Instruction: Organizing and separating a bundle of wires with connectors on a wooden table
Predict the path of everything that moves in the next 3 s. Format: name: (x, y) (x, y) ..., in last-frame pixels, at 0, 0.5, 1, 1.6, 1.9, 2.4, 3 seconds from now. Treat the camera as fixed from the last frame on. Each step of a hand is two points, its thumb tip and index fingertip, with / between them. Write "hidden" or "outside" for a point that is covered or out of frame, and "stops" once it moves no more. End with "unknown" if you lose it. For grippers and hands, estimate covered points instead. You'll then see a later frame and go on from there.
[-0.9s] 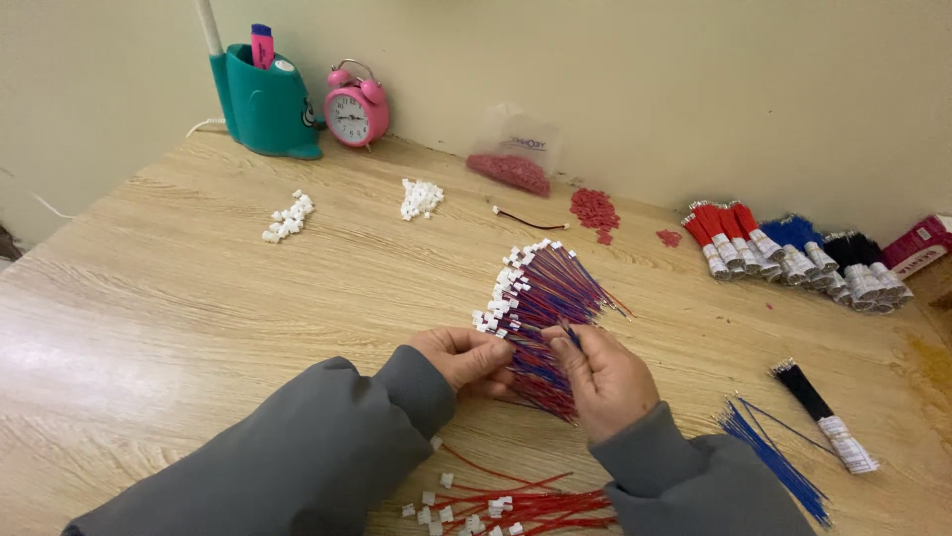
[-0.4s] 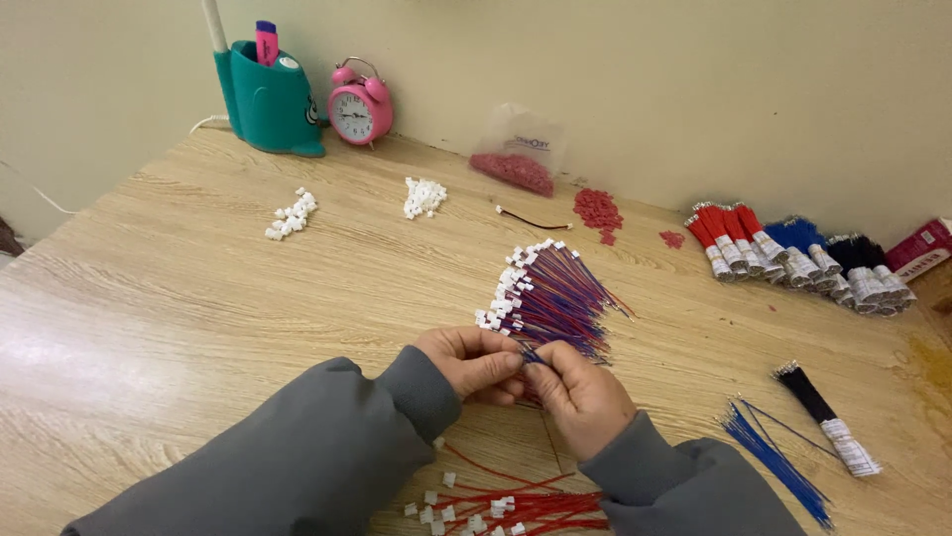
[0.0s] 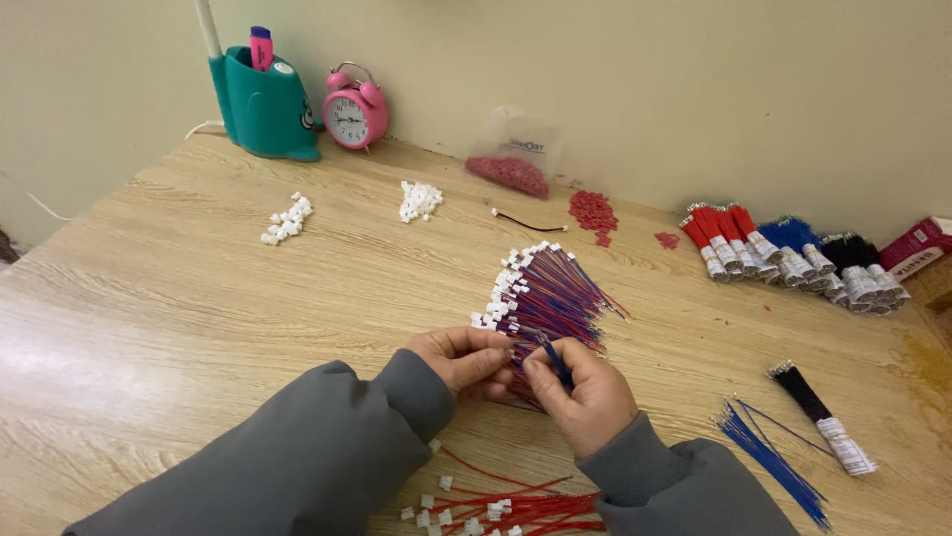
small bunch of blue wires: (556, 362) (550, 364) (548, 368) (552, 346) (579, 336) (535, 367) (526, 375)
red wire with white connector: (500, 476) (500, 476) (500, 476) (500, 476) (500, 476) (514, 445) (511, 392)
left hand: (499, 355)/(505, 346) (492, 349)/(501, 335) (498, 352)/(501, 340) (497, 344)/(495, 333) (442, 435)/(461, 401) (468, 403)/(477, 390) (497, 369)/(497, 368)
right hand: (532, 365)/(533, 368) (527, 369)/(530, 374) (527, 369)/(538, 383) (541, 347)/(538, 353) (568, 336)/(555, 333) (521, 375)/(521, 380) (511, 383)/(506, 378)

